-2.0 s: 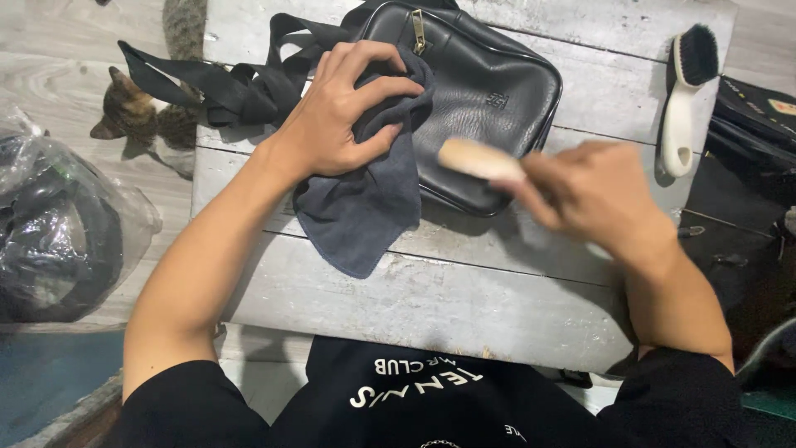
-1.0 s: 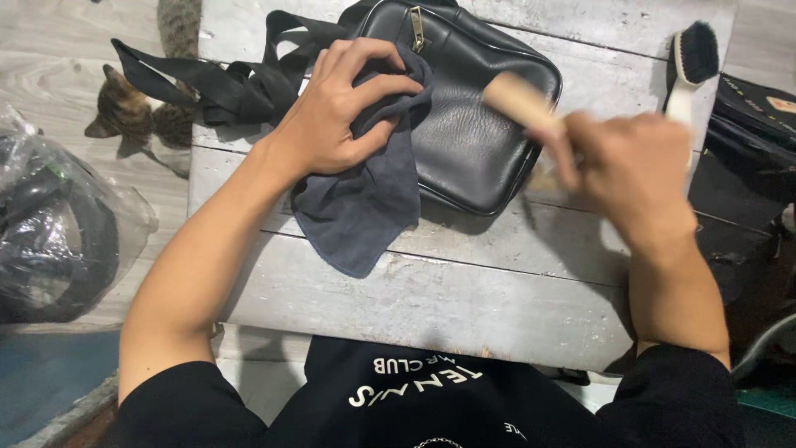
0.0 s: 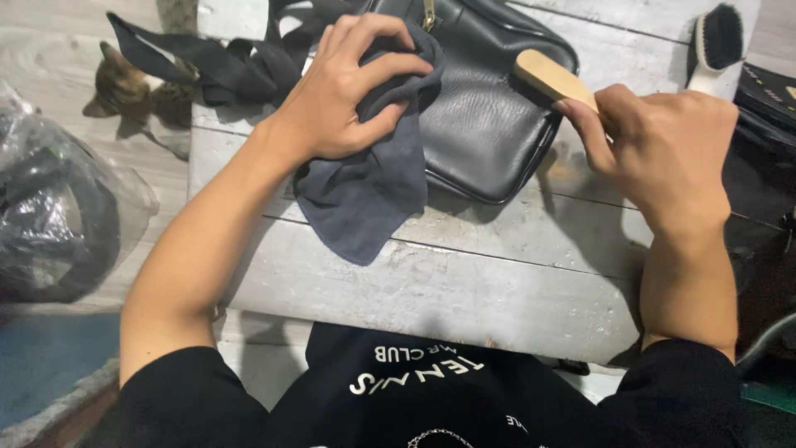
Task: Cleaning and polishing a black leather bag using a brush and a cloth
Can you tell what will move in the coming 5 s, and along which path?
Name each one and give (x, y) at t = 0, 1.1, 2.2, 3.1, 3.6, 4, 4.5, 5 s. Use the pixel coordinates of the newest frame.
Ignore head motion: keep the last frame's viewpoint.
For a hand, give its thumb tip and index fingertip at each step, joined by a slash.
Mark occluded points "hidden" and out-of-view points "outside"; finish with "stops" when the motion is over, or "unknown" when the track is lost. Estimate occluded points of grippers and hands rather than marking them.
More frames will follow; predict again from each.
wooden-handled brush: (555, 82) (478, 176) (512, 95) (496, 104) (520, 78) (512, 82) (514, 79) (489, 122)
left hand: (397, 107)/(426, 69) (399, 104)/(426, 69) (404, 111)/(426, 72) (397, 109)/(390, 87) (397, 110)/(387, 88) (368, 118)/(372, 106) stops
right hand: (555, 111)/(602, 136) (505, 192)/(554, 204) (542, 107)/(564, 104) (520, 135)/(523, 117) (538, 106)/(541, 100) (532, 118)/(534, 108) (532, 110)/(539, 109) (520, 143)/(524, 116)

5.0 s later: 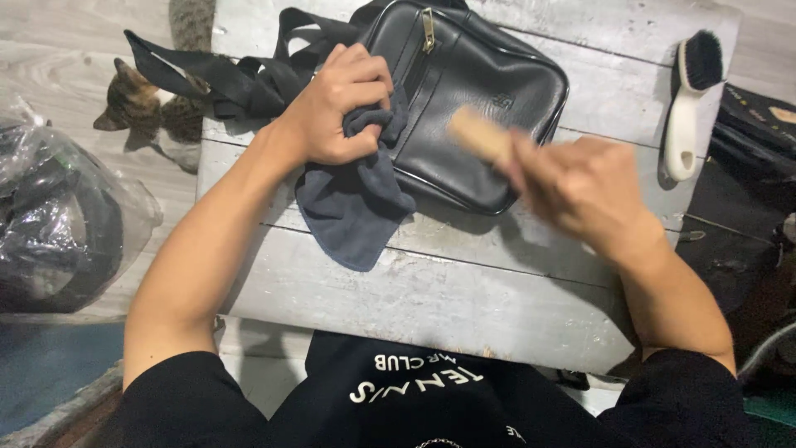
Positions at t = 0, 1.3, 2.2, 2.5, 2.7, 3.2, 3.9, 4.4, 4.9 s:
wooden-handled brush: (484, 137) (476, 189) (480, 187) (556, 69) (539, 44) (531, 56) (503, 107) (448, 196) (493, 123)
dark grey cloth: (357, 184) (356, 186) (358, 185) (367, 186) (432, 220) (433, 171) (378, 150) (336, 160) (341, 159)
black leather shoulder bag: (460, 106) (461, 103) (461, 104) (458, 107) (443, 97) (446, 122) (449, 127) (459, 132) (459, 134)
left hand: (370, 132)/(373, 118) (372, 132)/(377, 115) (373, 133)/(377, 117) (407, 116)/(407, 103) (503, 162)/(516, 154) (466, 101)/(487, 102) (398, 74)/(386, 59) (345, 107)/(346, 101) (366, 101)/(357, 95)
right hand: (513, 157)/(516, 132) (520, 202)/(519, 184) (525, 197)/(525, 186) (575, 97)/(583, 72) (549, 84)/(558, 44) (538, 94)/(546, 70) (511, 148)/(512, 109) (486, 201)/(472, 164) (512, 162)/(503, 132)

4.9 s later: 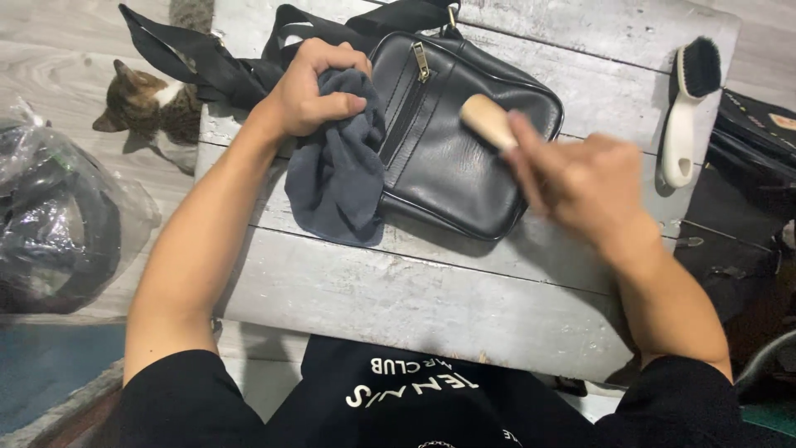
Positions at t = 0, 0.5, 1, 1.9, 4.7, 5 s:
wooden-handled brush: (491, 123) (530, 54) (528, 61) (500, 97) (466, 151) (498, 117)
dark grey cloth: (338, 159) (388, 194) (405, 232) (376, 154) hidden (393, 150)
black leather shoulder bag: (456, 134) (445, 135) (440, 144) (442, 135) hidden (466, 130)
left hand: (363, 102)/(355, 95) (463, 140)/(463, 140) (471, 165)/(460, 174) (393, 96)/(393, 72) unknown
right hand: (510, 163)/(501, 133) (540, 93)/(551, 51) (536, 99)/(550, 56) (514, 134)/(511, 96) (487, 171)/(484, 144) (517, 137)/(516, 107)

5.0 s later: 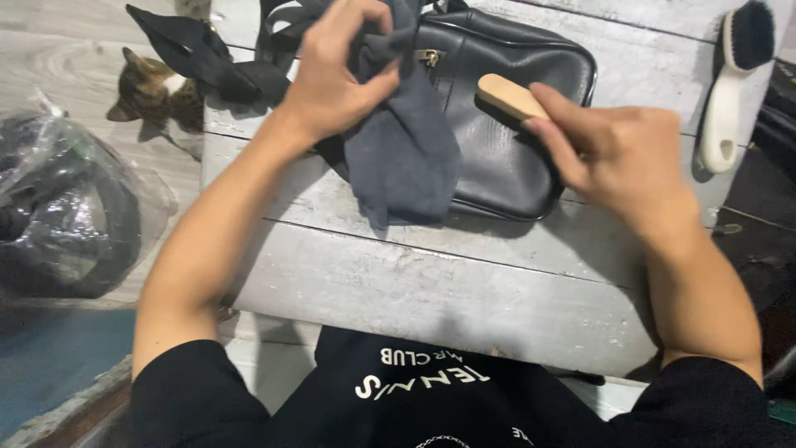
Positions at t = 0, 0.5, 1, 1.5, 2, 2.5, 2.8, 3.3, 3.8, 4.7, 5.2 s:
wooden-handled brush: (515, 100) (480, 169) (486, 160) (531, 105) (540, 41) (534, 42) (533, 39) (482, 115) (475, 136) (453, 200) (496, 101)
dark grey cloth: (400, 137) (392, 65) (386, 107) (405, 164) (491, 206) (421, 122) (357, 161) (376, 126) (377, 126) (384, 125) (385, 125)
black leather shoulder bag: (479, 115) (474, 109) (471, 111) (475, 121) (459, 120) (457, 126) (452, 127) (459, 133) (460, 133) (473, 133) (471, 136)
left hand: (390, 57)/(380, 40) (416, 126)/(439, 100) (361, 115)/(417, 91) (440, 172)/(433, 134) (517, 181)/(505, 190) (461, 99)/(448, 104) (401, 108)/(400, 111) (415, 79)/(394, 53) (419, 85)/(395, 54) (408, 72)/(403, 57) (408, 70)/(402, 55)
right hand: (536, 122)/(536, 88) (529, 172)/(557, 187) (523, 183)/(509, 147) (544, 149)/(540, 112) (555, 76)/(566, 34) (544, 82)/(560, 37) (543, 80)/(561, 35) (506, 158)/(495, 122) (507, 164)/(501, 121) (493, 207)/(474, 166) (524, 138)/(511, 106)

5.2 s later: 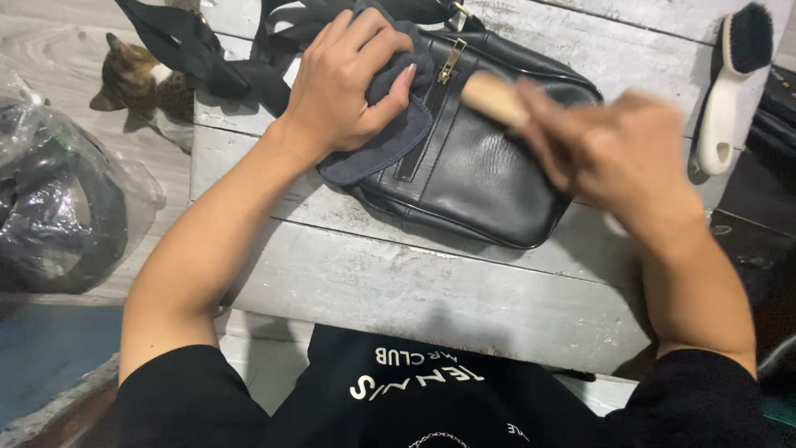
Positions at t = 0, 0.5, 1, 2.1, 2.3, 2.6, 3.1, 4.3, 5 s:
wooden-handled brush: (498, 101) (506, 90) (530, 54) (448, 182) (506, 96) (482, 140) (492, 119) (520, 61) (524, 54)
dark grey cloth: (386, 124) (383, 124) (422, 201) (376, 117) (371, 120) (372, 119) (369, 120) (418, 195) (421, 150)
left hand: (410, 69)/(403, 53) (409, 70)/(403, 53) (481, 177)/(468, 165) (415, 73)/(396, 62) (413, 74)/(394, 63) (415, 76)/(396, 62) (416, 72)/(396, 61) (481, 175)/(472, 166) (489, 119)/(467, 109)
right hand: (525, 138)/(513, 107) (522, 132)/(517, 93) (546, 94)/(557, 45) (481, 196)/(468, 151) (519, 134)/(522, 93) (508, 169)/(493, 133) (509, 153)/(506, 117) (539, 98)/(542, 57) (535, 94)/(547, 47)

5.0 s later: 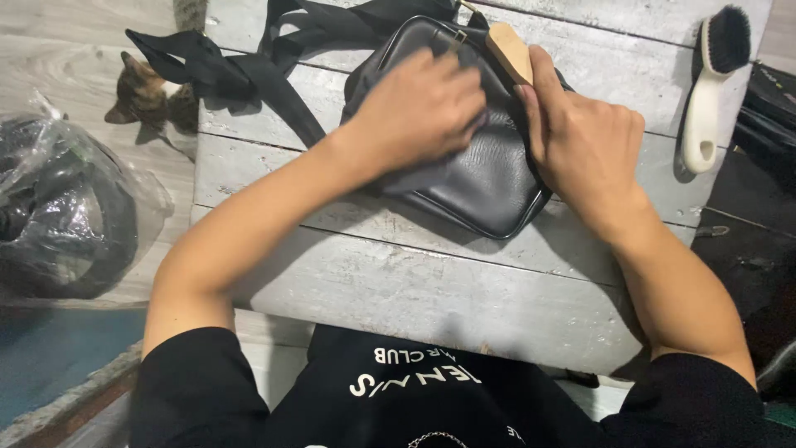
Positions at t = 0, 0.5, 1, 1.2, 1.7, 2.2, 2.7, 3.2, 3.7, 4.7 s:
wooden-handled brush: (512, 55) (555, 114) (503, 117) (559, 122) (600, 34) (550, 41) (515, 75) (561, 108) (596, 15) (573, 28)
dark grey cloth: (417, 149) (400, 159) (404, 157) (401, 157) (428, 189) (422, 160) (410, 142) (410, 143) (445, 153) (386, 123)
black leather shoulder bag: (458, 129) (473, 128) (476, 128) (477, 127) (475, 129) (471, 132) (467, 134) (475, 131) (479, 130) (466, 131)
left hand: (481, 118)/(460, 109) (445, 125)/(426, 114) (448, 128)/(422, 117) (448, 127)/(424, 116) (493, 143)/(472, 123) (469, 107)/(457, 108) (454, 78)/(442, 79) (448, 91)/(426, 91) (520, 97)/(498, 91) (421, 59)/(417, 55)
right hand: (524, 93)/(534, 48) (578, 140)/(562, 102) (546, 150)/(522, 104) (586, 157)/(564, 105) (615, 65)/(609, 37) (569, 58)/(579, 29) (557, 101)/(535, 67) (619, 137)/(573, 96) (613, 43)/outside (580, 53)/(589, 16)

